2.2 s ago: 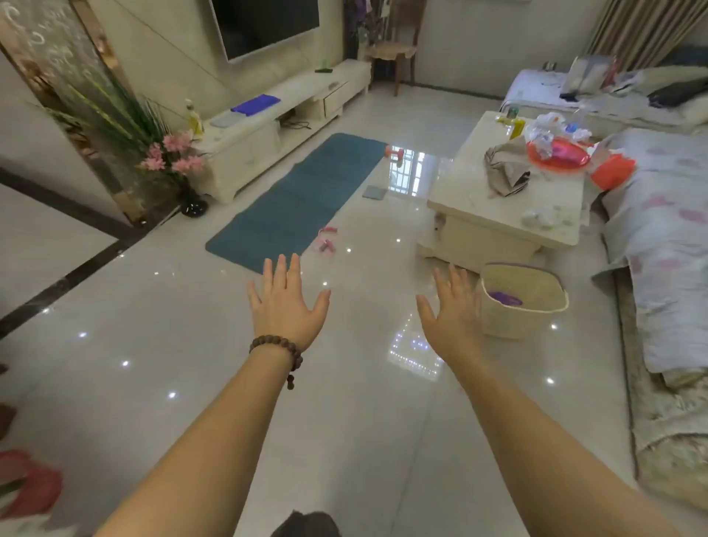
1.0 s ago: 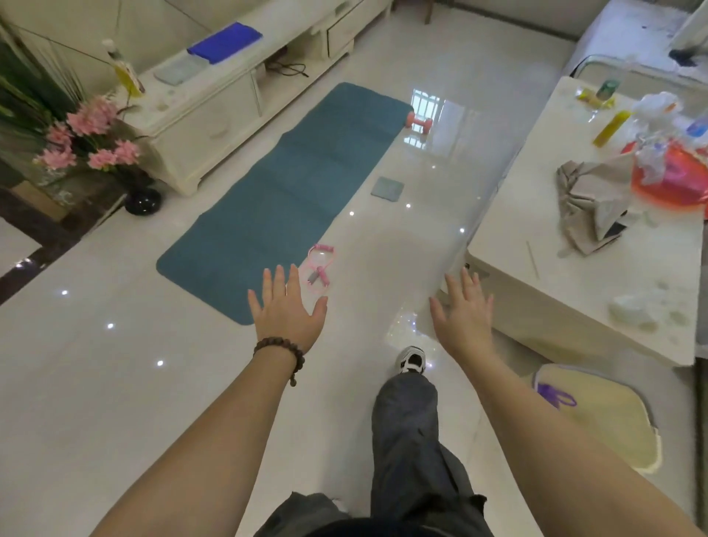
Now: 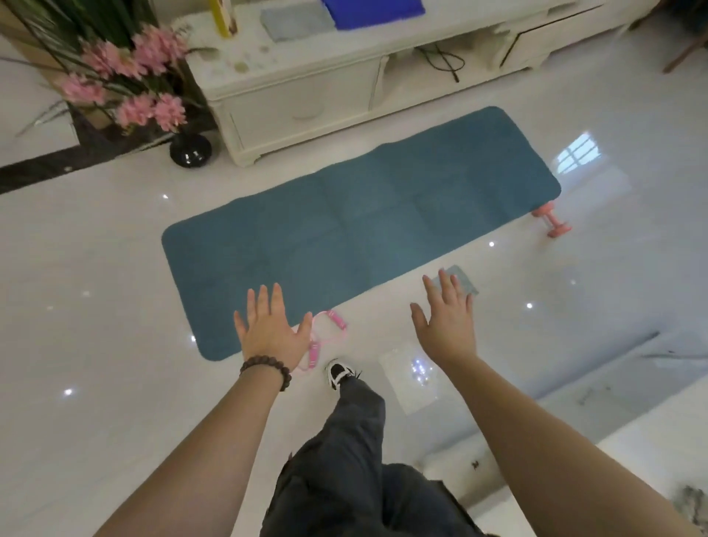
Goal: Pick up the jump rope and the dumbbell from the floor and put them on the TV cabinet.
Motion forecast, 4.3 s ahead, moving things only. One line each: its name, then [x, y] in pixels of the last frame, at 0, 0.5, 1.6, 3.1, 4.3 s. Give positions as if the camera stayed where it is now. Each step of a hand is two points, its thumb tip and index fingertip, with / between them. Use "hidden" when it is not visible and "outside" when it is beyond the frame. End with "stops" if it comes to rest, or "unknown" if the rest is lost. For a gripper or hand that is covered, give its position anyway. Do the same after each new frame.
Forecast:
pink jump rope: [320, 337] [320, 337] [317, 336] [370, 238] [668, 185]
left hand: [305, 310]/[273, 282] [308, 290]/[278, 279] [323, 339]/[318, 341] [386, 247]/[374, 236] [706, 190]/[698, 175]
right hand: [414, 298]/[428, 273] [376, 257]/[378, 238] [353, 309]/[348, 299] [435, 247]/[435, 228] outside

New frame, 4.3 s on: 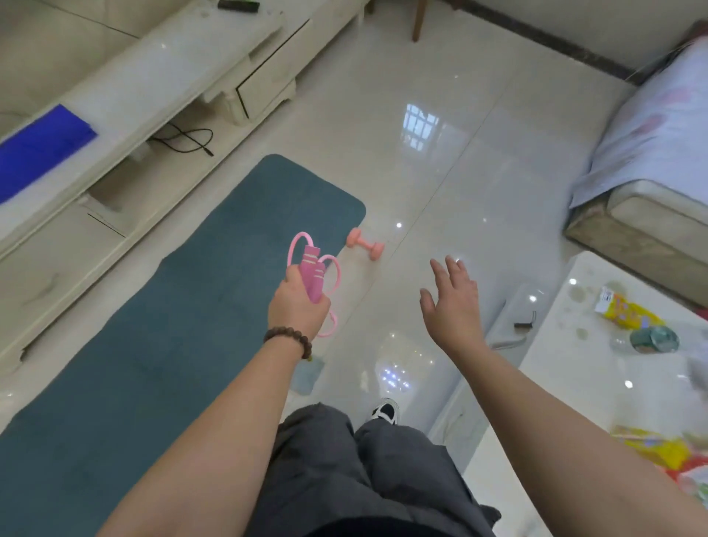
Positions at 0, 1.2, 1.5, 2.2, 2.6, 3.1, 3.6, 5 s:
pink jump rope: [313, 277] [324, 196] [338, 238] [341, 248] [334, 182] [379, 32] outside outside
pink dumbbell: [365, 244] [365, 244] [365, 244] [366, 237] [374, 168] [439, 34] outside outside
left hand: [318, 295]/[305, 280] [336, 202]/[324, 200] [346, 240]/[336, 240] [349, 250]/[340, 250] [345, 187]/[335, 185] [389, 40]/[374, 34] outside outside
right hand: [427, 289]/[437, 261] [372, 182]/[370, 174] [365, 225]/[364, 218] [367, 240]/[369, 238] [376, 173]/[379, 171] [444, 40]/[445, 38] outside outside

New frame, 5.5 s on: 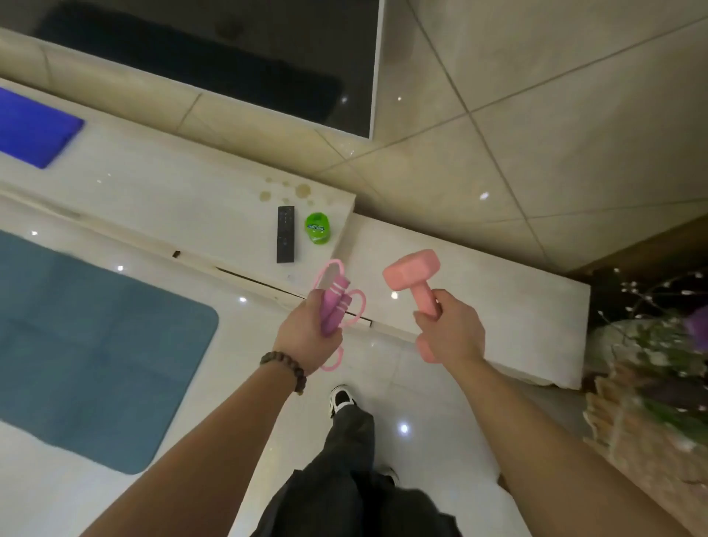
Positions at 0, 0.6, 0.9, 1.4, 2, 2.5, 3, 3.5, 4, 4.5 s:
pink jump rope: [337, 304] [371, 269] [364, 274] [364, 273] [362, 276] [361, 276] [362, 274] [362, 270] stops
pink dumbbell: [423, 299] [415, 256] [407, 257] [397, 241] [377, 234] [373, 237] [374, 233] [377, 226] stops
left hand: [337, 322]/[330, 301] [351, 279]/[368, 266] [370, 296]/[359, 283] [365, 294]/[365, 267] [360, 317]/[360, 280] [369, 300]/[350, 273] [367, 286]/[357, 261] [367, 283]/[355, 256] [369, 274]/[349, 249] [356, 262]/[321, 238]
right hand: [422, 310]/[425, 309] [411, 262]/[418, 264] [404, 264]/[409, 262] [397, 248]/[399, 244] [380, 237]/[380, 234] [385, 258]/[388, 224] [386, 251]/[390, 224] [386, 247]/[394, 217] [392, 247]/[401, 213] [402, 247]/[410, 207]

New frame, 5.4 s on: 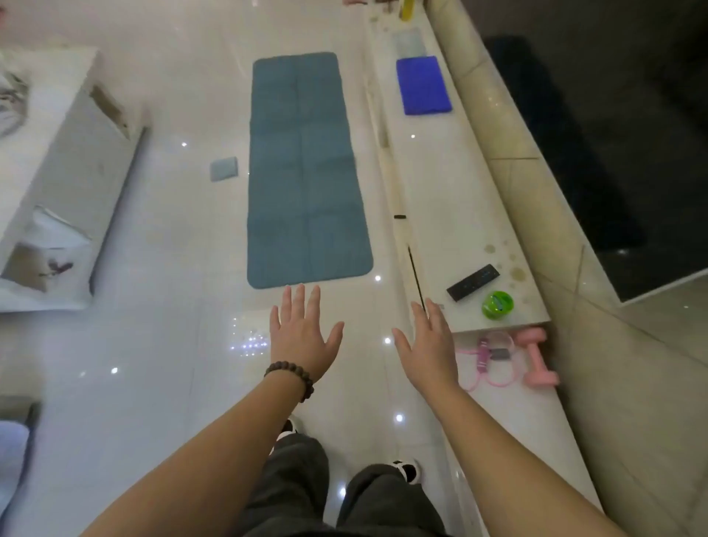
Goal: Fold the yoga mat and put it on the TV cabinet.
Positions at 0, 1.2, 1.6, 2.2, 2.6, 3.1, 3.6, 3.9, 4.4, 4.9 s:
left hand: [340, 317]/[314, 284] [36, 209]/[18, 191] [71, 96]/[63, 80] [160, 39]/[168, 26] [184, 36]/[201, 28] [211, 82]/[227, 77] [254, 168]/[270, 162] [251, 184]/[271, 179] [257, 177]/[260, 180] [276, 147]/[276, 140]
right hand: [397, 325]/[416, 300] [103, 205]/[121, 187] [138, 114]/[156, 105] [186, 80]/[206, 80] [183, 74]/[200, 82] [205, 116]/[218, 123] [258, 191]/[269, 194] [260, 194]/[276, 200] [250, 179]/[269, 190] [282, 166]/[287, 164]

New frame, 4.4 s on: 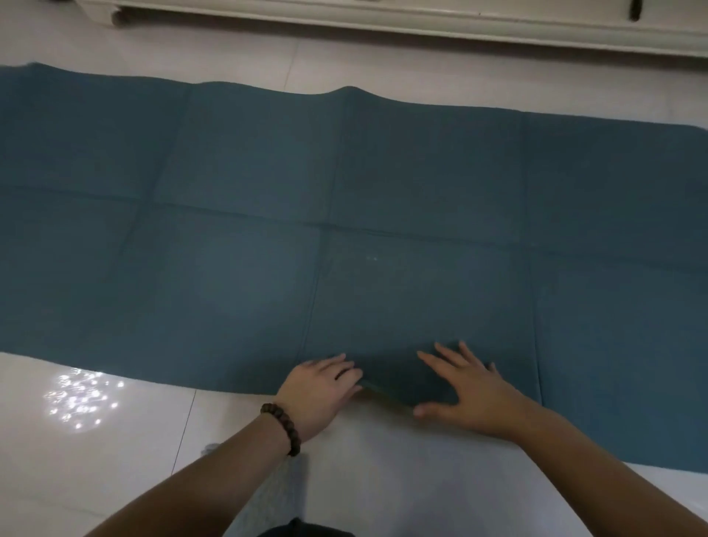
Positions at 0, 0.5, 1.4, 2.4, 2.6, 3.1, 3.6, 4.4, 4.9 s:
teal and green yoga mat: [329, 235] [329, 189] [335, 156] [377, 191] [386, 200] [393, 221] [394, 222] [329, 213] [329, 213]
left hand: [360, 384]/[357, 378] [327, 255]/[304, 240] [385, 198]/[379, 154] [458, 208]/[433, 167] [492, 206]/[451, 155] [491, 210]/[450, 152] [498, 202]/[452, 149] [376, 197]/[365, 168] [307, 195]/[304, 159]
right hand: [414, 409]/[419, 349] [487, 231]/[466, 217] [484, 108]/[480, 39] [634, 241]/[661, 227] [573, 186]/[594, 157] [665, 154]/[692, 145] [621, 194]/[645, 177] [466, 155]/[481, 136] [291, 146]/[290, 127]

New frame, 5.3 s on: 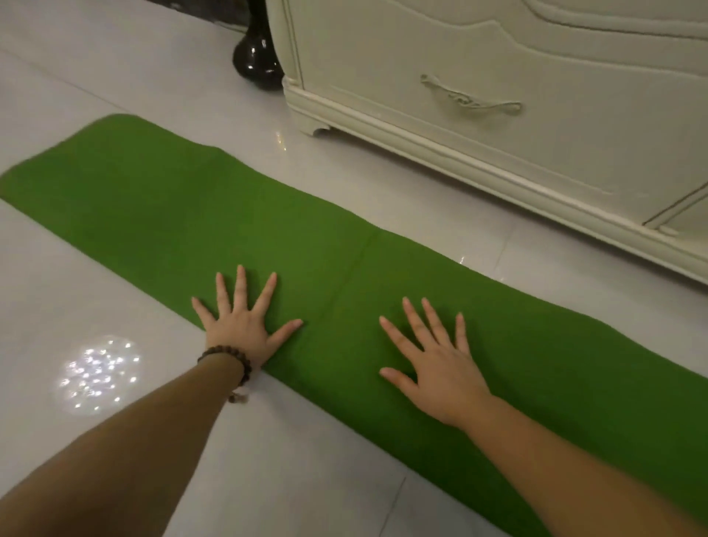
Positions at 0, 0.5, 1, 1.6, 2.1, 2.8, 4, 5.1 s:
left hand: [298, 315]/[270, 271] [250, 275]/[226, 249] [214, 252]/[185, 234] [163, 218]/[129, 208] [177, 230]/[150, 231] [166, 225]/[137, 213] [441, 433]/[374, 356] outside/[674, 523]
right hand: [379, 366]/[382, 316] [318, 247]/[315, 220] [254, 246]/[251, 223] [152, 206]/[141, 192] [44, 231]/[24, 220] [228, 169]/[238, 152] [483, 377]/[483, 331] outside

